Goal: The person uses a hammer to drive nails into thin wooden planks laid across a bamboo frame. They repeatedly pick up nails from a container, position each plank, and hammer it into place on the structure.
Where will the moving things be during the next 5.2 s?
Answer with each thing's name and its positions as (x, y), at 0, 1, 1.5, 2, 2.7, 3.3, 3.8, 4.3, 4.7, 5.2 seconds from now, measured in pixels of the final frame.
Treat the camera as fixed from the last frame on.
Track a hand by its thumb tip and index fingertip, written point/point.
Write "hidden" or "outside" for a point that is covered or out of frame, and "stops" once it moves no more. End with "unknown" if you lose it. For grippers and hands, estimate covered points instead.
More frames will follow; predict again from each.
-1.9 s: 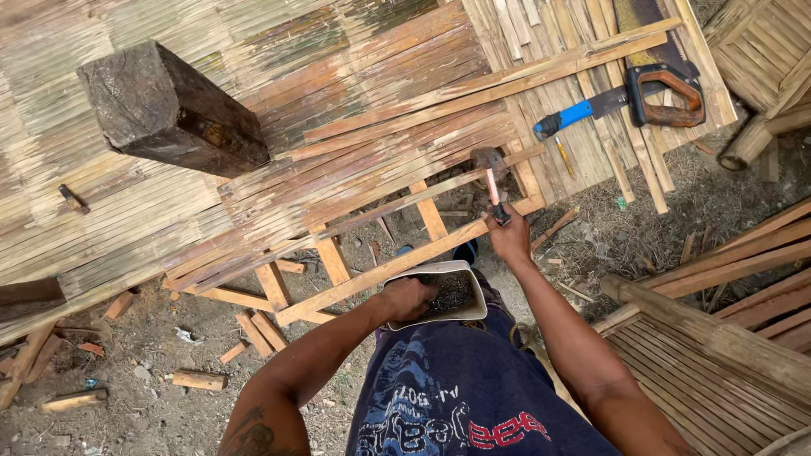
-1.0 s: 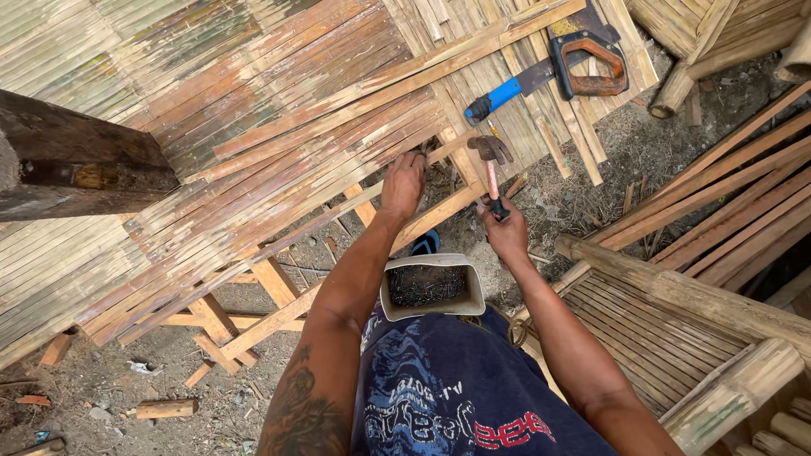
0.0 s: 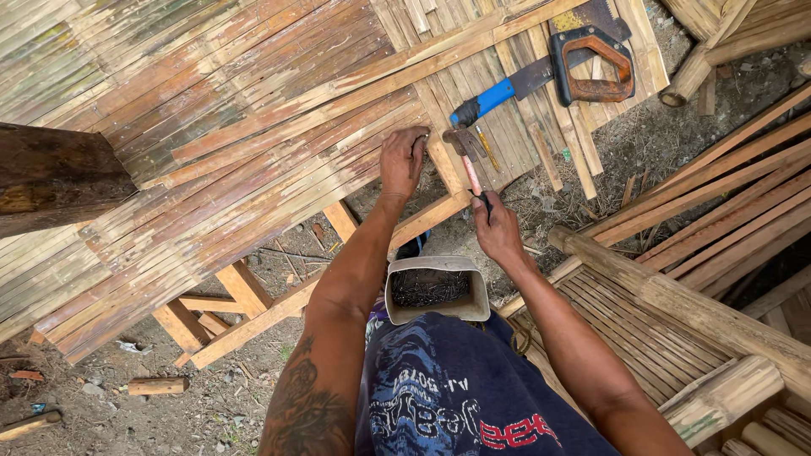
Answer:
claw hammer: (470, 170) (451, 166) (479, 145) (453, 163) (376, 200) (384, 201) (366, 194) (361, 206) (354, 197) (349, 188)
left hand: (422, 141)/(425, 132) (405, 148)/(413, 111) (400, 151)/(410, 110) (398, 148)/(411, 109) (397, 288)/(394, 289) (350, 253)/(346, 235) (324, 193)/(321, 187) (314, 211)/(303, 193) (312, 212)/(301, 196) (317, 215)/(304, 204)
right hand: (474, 198)/(479, 201) (465, 195)/(473, 192) (476, 186)/(471, 189) (463, 193)/(471, 194) (405, 224)/(410, 216) (400, 220)/(409, 213) (388, 225)/(394, 213) (384, 222)/(379, 204) (384, 219)/(391, 214) (385, 219)/(397, 217)

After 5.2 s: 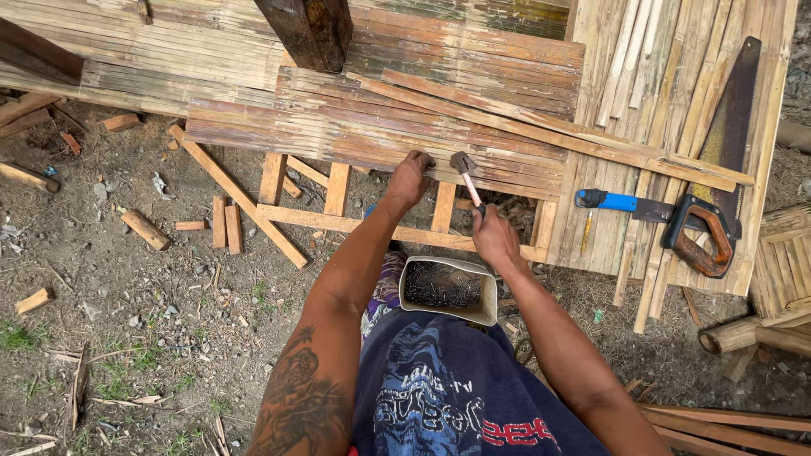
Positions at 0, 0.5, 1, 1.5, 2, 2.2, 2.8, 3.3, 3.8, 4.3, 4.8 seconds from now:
claw hammer: (470, 185) (455, 191) (439, 187) (414, 186) (392, 166) (399, 149) (385, 174) (399, 160) (404, 141) (402, 157) (399, 161)
left hand: (432, 184)/(430, 171) (407, 283)/(403, 283) (387, 278)/(405, 264) (352, 177)/(354, 167) (371, 154)/(371, 149) (364, 158)/(362, 146) (343, 181)/(347, 149) (347, 183)/(348, 171) (364, 269)/(361, 266) (360, 272)/(359, 269) (356, 265)/(360, 255)
right hand: (477, 225)/(482, 232) (462, 219)/(473, 218) (440, 214)/(449, 215) (415, 208)/(426, 208) (395, 188)/(404, 182) (399, 179)/(406, 178) (397, 181)/(406, 179) (406, 194)/(417, 199) (401, 178)/(407, 178) (405, 185)/(416, 191) (399, 183)/(414, 189)

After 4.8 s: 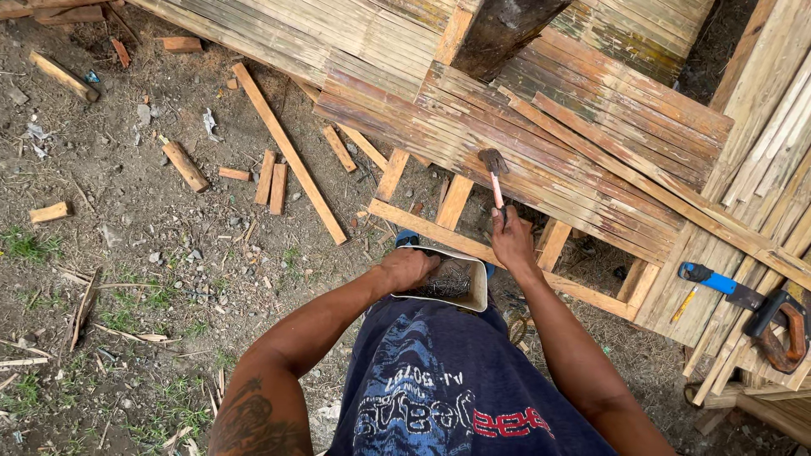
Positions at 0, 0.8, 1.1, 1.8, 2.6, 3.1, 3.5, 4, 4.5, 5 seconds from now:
claw hammer: (497, 186) (473, 182) (448, 177) (426, 149) (421, 137) (437, 149) (560, 210) (658, 261) (691, 263) (732, 260)
left hand: (423, 277)/(427, 268) (406, 178)/(409, 171) (408, 149)/(406, 142) (403, 145)/(402, 139) (385, 138)/(385, 149) (380, 135)/(380, 144) (498, 169)/(501, 162) (630, 216)/(644, 206) (649, 210)/(656, 193) (653, 199)/(666, 177)
right hand: (494, 210)/(503, 216) (475, 212)/(481, 216) (455, 209)/(459, 210) (437, 192)/(443, 198) (440, 184)/(446, 183) (446, 190)/(455, 192) (542, 244)/(546, 240) (610, 282)/(608, 284) (634, 286)/(636, 289) (665, 284)/(693, 279)

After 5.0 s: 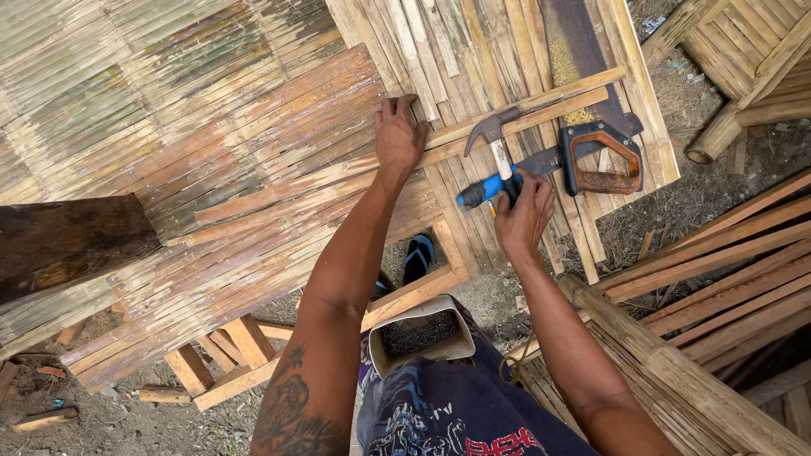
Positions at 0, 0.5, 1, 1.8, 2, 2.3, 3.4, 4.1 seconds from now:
claw hammer: (502, 160) (507, 157) (507, 157) (507, 157) (507, 157) (507, 157) (516, 155) (457, 210)
bundle of pale bamboo strips: (416, 57) (412, 27) outside (381, 34) (392, 66) (476, 101) (411, 101) (277, 177)
left hand: (425, 124)/(413, 94) (401, 104)/(391, 83) (420, 74)/(384, 68) (402, 139)/(392, 124) (382, 198)/(368, 184) (297, 223)/(287, 193) (396, 129)/(398, 115) (346, 231)/(347, 208)
right hand: (503, 193)/(518, 169) (445, 103)/(452, 76) (429, 90)/(433, 64) (412, 96)/(399, 94) (406, 99)/(415, 69) (428, 95)/(424, 91) (503, 164)/(513, 153) (459, 200)/(457, 170)

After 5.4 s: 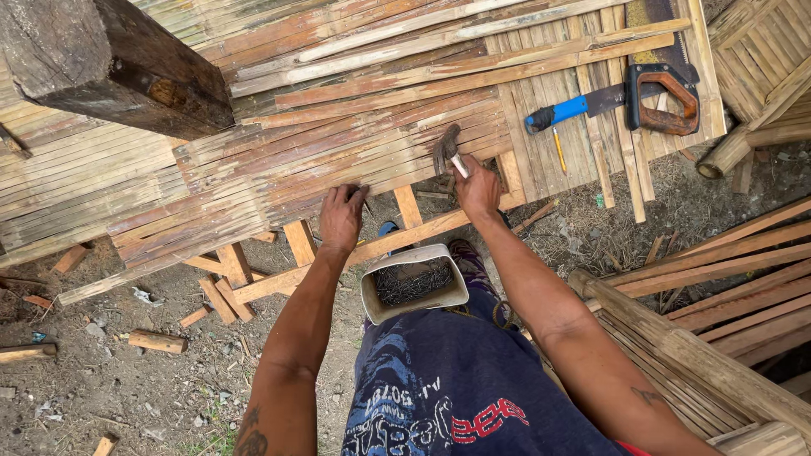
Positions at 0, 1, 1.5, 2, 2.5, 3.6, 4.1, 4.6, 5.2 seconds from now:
claw hammer: (459, 165) (533, 220) (597, 197) (565, 178) (531, 170) (561, 174) (497, 206) (480, 213) (430, 192)
left hand: (361, 198)/(367, 184) (468, 287)/(468, 284) (477, 210)/(483, 203) (494, 152)/(493, 146) (478, 153)/(491, 126) (472, 175)/(488, 159) (459, 297)/(453, 300) (457, 304)/(478, 289) (389, 167)/(385, 161)
right hand: (457, 172)/(456, 162) (506, 214)/(510, 208) (564, 210)/(568, 204) (550, 215)/(550, 208) (524, 206)/(530, 209) (536, 195)/(538, 189) (490, 211)/(495, 206) (480, 213)/(484, 205) (449, 205)/(455, 204)

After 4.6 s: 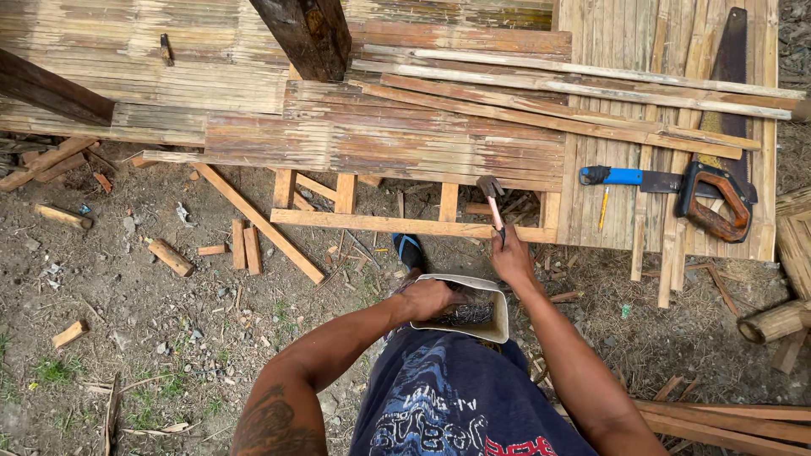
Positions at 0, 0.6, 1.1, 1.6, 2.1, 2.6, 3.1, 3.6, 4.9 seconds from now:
claw hammer: (494, 210) (470, 182) (476, 179) (481, 203) (481, 203) (469, 171) (486, 186) (468, 168) (422, 177)
left hand: (441, 305)/(465, 301) (433, 161)/(432, 156) (442, 175)/(448, 160) (438, 296)/(435, 294) (437, 209)/(444, 198) (435, 162)/(433, 155) (420, 164)/(423, 157) (420, 166)/(421, 158) (386, 269)/(383, 274)
right hand: (495, 229)/(500, 225) (470, 206)/(476, 210) (475, 205)/(477, 215) (481, 229)/(487, 237) (482, 230)/(483, 237) (469, 197)/(472, 191) (483, 194)/(480, 185) (474, 205)/(478, 207) (423, 199)/(432, 200)

